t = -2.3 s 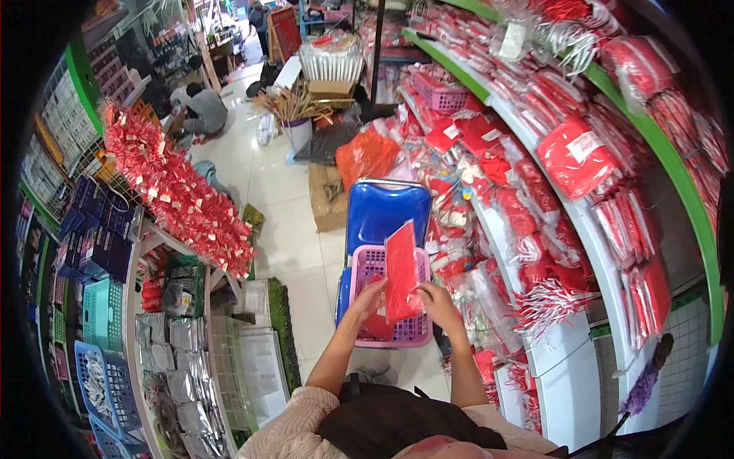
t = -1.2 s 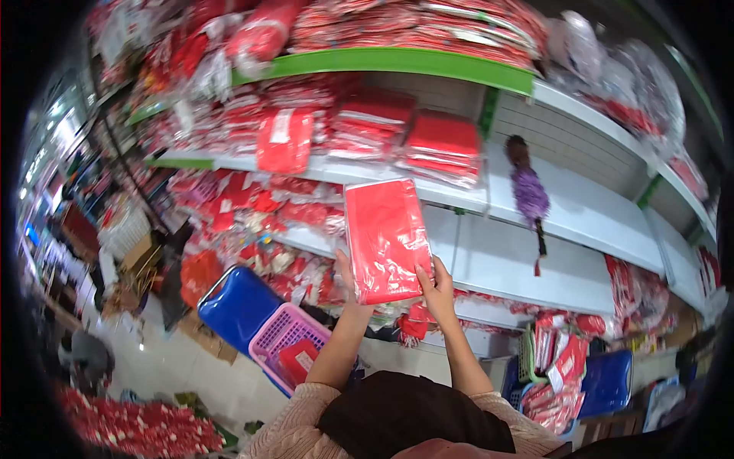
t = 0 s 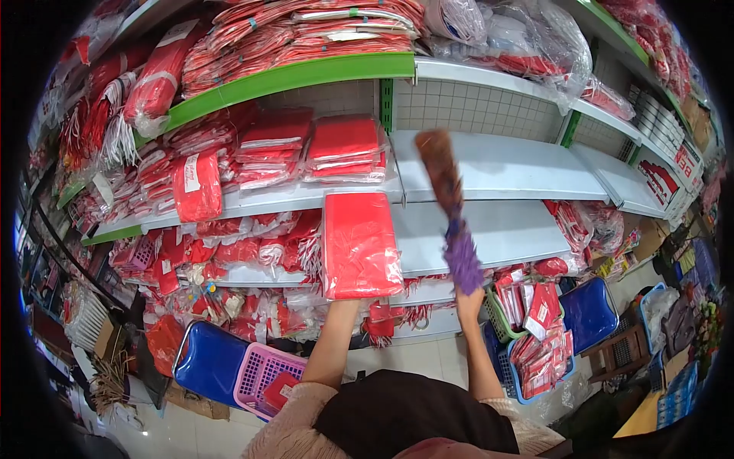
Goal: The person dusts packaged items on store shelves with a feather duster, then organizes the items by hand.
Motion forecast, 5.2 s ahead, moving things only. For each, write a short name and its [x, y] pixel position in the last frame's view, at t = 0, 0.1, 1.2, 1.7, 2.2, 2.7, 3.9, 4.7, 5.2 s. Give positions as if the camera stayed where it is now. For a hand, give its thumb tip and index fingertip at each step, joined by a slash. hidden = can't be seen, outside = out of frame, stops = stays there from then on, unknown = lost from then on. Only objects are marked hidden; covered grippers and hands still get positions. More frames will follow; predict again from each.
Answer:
purple and brown feather duster: [458, 235] [430, 281] [399, 301] [411, 268] [422, 281] [443, 184] [434, 176] [425, 204] [411, 313]
right hand: [458, 278]/[461, 274] [456, 297]/[462, 292] [435, 303]/[443, 302] [437, 298]/[443, 297] [449, 302]/[456, 296] [461, 217]/[465, 203] [370, 287]/[365, 264] [420, 264]/[428, 252] [448, 313]/[455, 302]

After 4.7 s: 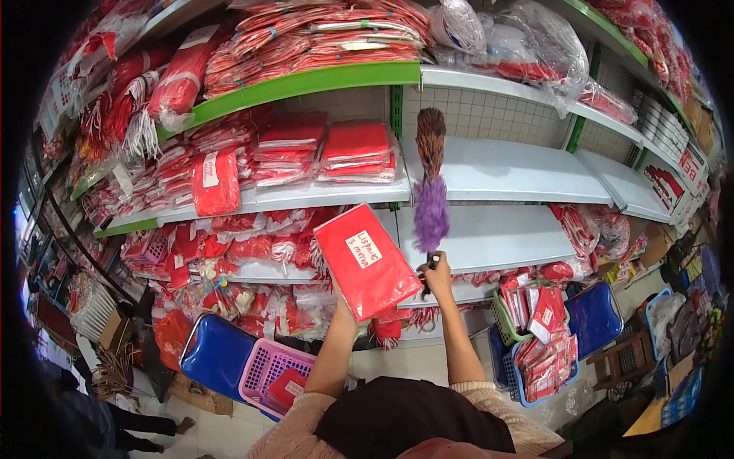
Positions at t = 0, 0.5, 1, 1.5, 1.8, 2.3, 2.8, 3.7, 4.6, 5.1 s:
purple and brown feather duster: [431, 203] [416, 307] [450, 268] [465, 307] [501, 298] [545, 227] [512, 171] stops
red cloth packet in clear plastic: hidden hidden hidden hidden hidden hidden hidden [374, 132] [358, 139] [359, 139]
right hand: [426, 261]/[434, 250] [452, 308]/[459, 298] [465, 306]/[471, 300] [494, 321]/[501, 314] [517, 324]/[521, 323] [542, 265]/[557, 251] [517, 180]/[530, 168] [385, 116]/[398, 113] [364, 169]/[366, 159] [333, 223]/[332, 215]

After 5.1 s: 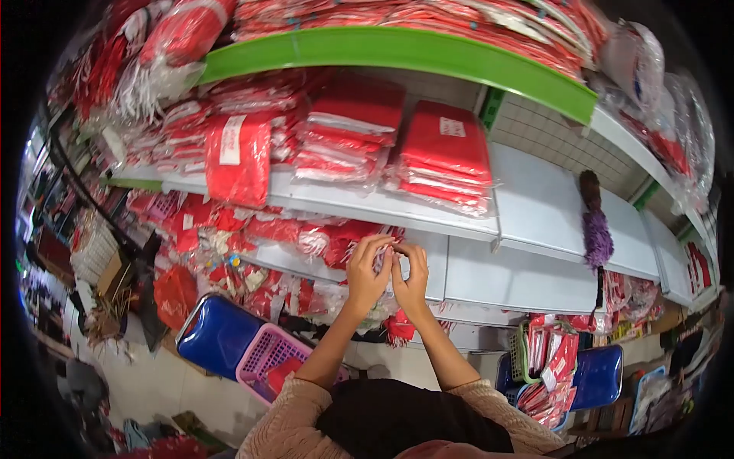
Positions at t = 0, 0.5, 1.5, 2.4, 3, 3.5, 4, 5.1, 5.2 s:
purple and brown feather duster: [596, 235] [596, 235] [596, 235] [596, 235] [596, 235] [596, 235] [572, 315] [567, 382] [543, 385]
red cloth packet in clear plastic: [284, 375] [284, 375] [289, 385] [502, 329] [568, 350] [541, 318] [524, 297] [545, 305] [549, 311]
left hand: [389, 249]/[389, 239] [327, 329]/[322, 319] [294, 398]/[283, 400] [466, 353]/[473, 339] [540, 332]/[546, 334] [517, 310]/[528, 309] [496, 300]/[506, 293] [517, 288]/[531, 289] [522, 291]/[535, 293]
right hand: [397, 257]/[398, 246] [336, 321]/[333, 312] [312, 392]/[314, 390] [502, 346]/[506, 335] [558, 378]/[570, 370] [613, 295]/[621, 293] [534, 367]/[540, 364] [529, 425]/[529, 431] [529, 429]/[532, 431]

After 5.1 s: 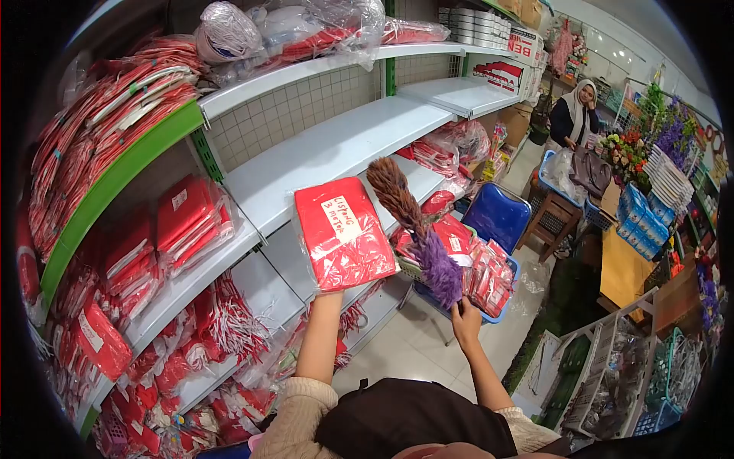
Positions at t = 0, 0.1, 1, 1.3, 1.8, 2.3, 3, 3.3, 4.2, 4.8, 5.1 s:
purple and brown feather duster: [432, 252] [411, 277] [419, 232] [385, 250] [367, 177] [337, 154] [338, 158] [338, 158] [403, 235] [391, 276] [384, 283]
red cloth packet in clear plastic: [344, 233] [346, 233] [357, 234] [353, 227] [320, 229] [307, 240] [334, 220] [314, 247] hidden hidden hidden
left hand: [314, 246]/[327, 235] [315, 244]/[329, 234] [332, 238]/[345, 227] [326, 232]/[341, 221] [293, 235]/[310, 222] [278, 248]/[297, 233] [299, 235]/[311, 219] [296, 258]/[307, 241] unknown
right hand: [453, 307]/[460, 309] [453, 309]/[458, 308] [459, 280]/[466, 282] [442, 274]/[450, 274] [409, 210]/[406, 197] [366, 172]/[364, 159] [337, 235]/[330, 214] [309, 237]/[308, 228] [421, 276]/[423, 272] [440, 292]/[441, 281] [434, 289]/[437, 281]

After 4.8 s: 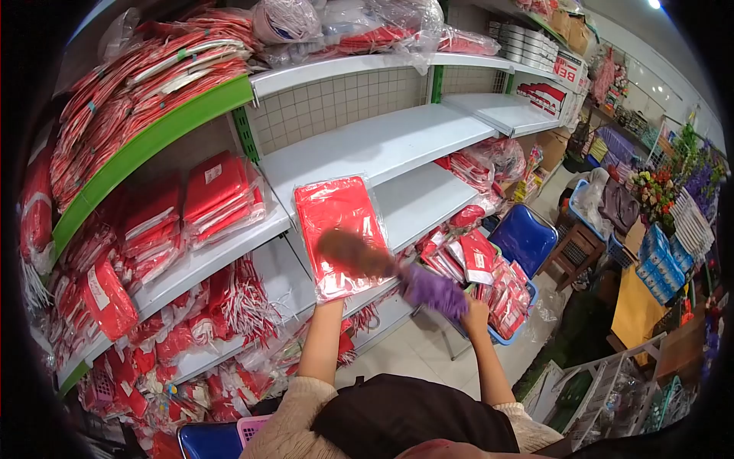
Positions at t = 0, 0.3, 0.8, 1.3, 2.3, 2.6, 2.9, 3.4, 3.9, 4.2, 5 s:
purple and brown feather duster: [415, 282] [408, 288] [436, 240] [438, 231] [344, 171] stops
red cloth packet in clear plastic: hidden hidden hidden hidden [294, 229] [244, 179] [221, 182] [224, 174] [217, 183] stops
right hand: [461, 306]/[464, 294] [456, 302]/[460, 294] [453, 295]/[459, 288] [456, 283]/[462, 276] [319, 224]/[317, 217] [264, 163]/[263, 163] [236, 172]/[238, 158] [244, 165]/[243, 154] [221, 230]/[219, 214] [233, 343]/[225, 337] [319, 435]/[317, 432]

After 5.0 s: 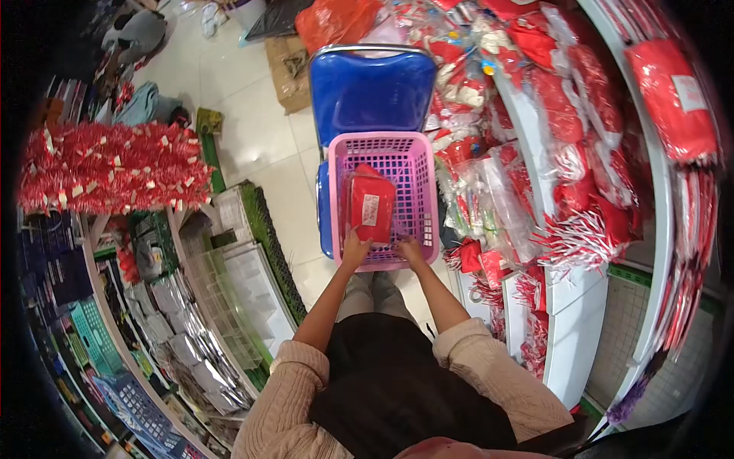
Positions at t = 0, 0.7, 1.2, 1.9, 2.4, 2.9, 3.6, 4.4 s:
purple and brown feather duster: [628, 399] [628, 399] [628, 399] [628, 399] [628, 399] [627, 401] [519, 435] [508, 432]
red cloth packet in clear plastic: [370, 207] [371, 211] [394, 206] [668, 347] [651, 427] hidden hidden hidden
left hand: [371, 236]/[357, 223] [379, 238]/[364, 232] [393, 225]/[386, 207] [580, 292]/[591, 231] unknown
right hand: [394, 241]/[396, 235] [387, 235]/[390, 231] [422, 213]/[421, 197] [611, 305]/[617, 282] [608, 390]/[616, 383] [605, 439]/[608, 446] [493, 439]/[491, 438] outside

